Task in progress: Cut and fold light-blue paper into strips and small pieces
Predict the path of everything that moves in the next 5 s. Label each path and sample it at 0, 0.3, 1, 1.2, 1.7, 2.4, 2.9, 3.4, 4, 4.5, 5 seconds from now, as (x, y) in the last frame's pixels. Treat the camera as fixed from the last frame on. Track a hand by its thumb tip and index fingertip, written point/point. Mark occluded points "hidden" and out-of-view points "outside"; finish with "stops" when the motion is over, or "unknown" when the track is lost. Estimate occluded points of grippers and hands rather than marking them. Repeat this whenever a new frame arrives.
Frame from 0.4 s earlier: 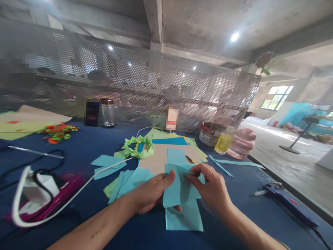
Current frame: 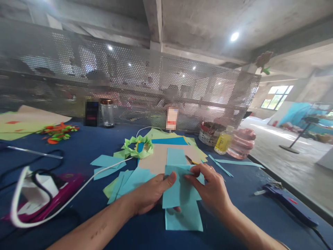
small light-blue paper sheet: (181, 185) (180, 186) (180, 186) (182, 187) (183, 190) (185, 187) (185, 188) (189, 191) (175, 164) (162, 150) (157, 145)
red-handled scissors: (191, 160) (191, 160) (191, 160) (191, 160) (191, 160) (191, 160) (191, 160) (191, 160) (201, 167) (199, 169) (188, 181)
left hand: (180, 171)/(188, 184) (180, 172)/(188, 183) (181, 173)/(187, 178) (182, 173)/(187, 180) (183, 176)/(186, 187) (189, 203)/(186, 202) (185, 190)/(180, 204) (183, 184)/(179, 196) (172, 164)/(171, 177) (161, 152)/(164, 160) (154, 147)/(161, 159)
right hand: (187, 174)/(191, 176) (188, 174)/(191, 177) (187, 174)/(191, 177) (190, 172)/(192, 162) (189, 172)/(189, 174) (191, 172)/(191, 176) (192, 173)/(192, 176) (191, 172)/(193, 175) (199, 171)/(202, 172) (191, 170)/(190, 165) (182, 182)/(179, 183)

